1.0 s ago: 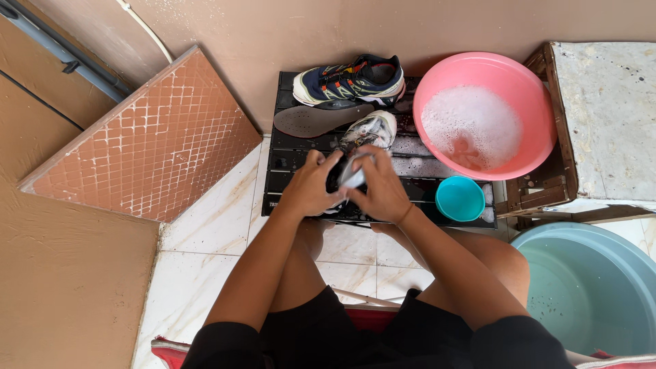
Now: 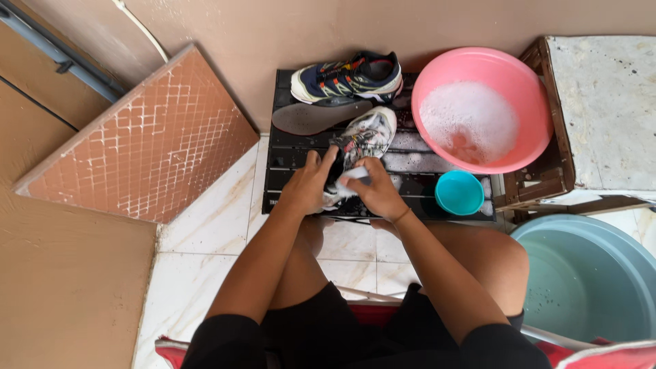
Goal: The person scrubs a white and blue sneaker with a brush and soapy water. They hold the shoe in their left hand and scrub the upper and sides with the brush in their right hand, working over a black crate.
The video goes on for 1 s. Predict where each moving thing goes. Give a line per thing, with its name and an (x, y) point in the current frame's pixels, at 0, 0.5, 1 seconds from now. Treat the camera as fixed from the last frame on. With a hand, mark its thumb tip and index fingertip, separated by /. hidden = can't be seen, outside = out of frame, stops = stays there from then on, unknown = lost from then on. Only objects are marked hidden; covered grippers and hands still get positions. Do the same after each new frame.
small white scrub brush: (354, 176) (368, 171) (351, 158)
right hand: (343, 178)/(354, 170) (355, 177)/(371, 166) (340, 167)/(351, 151)

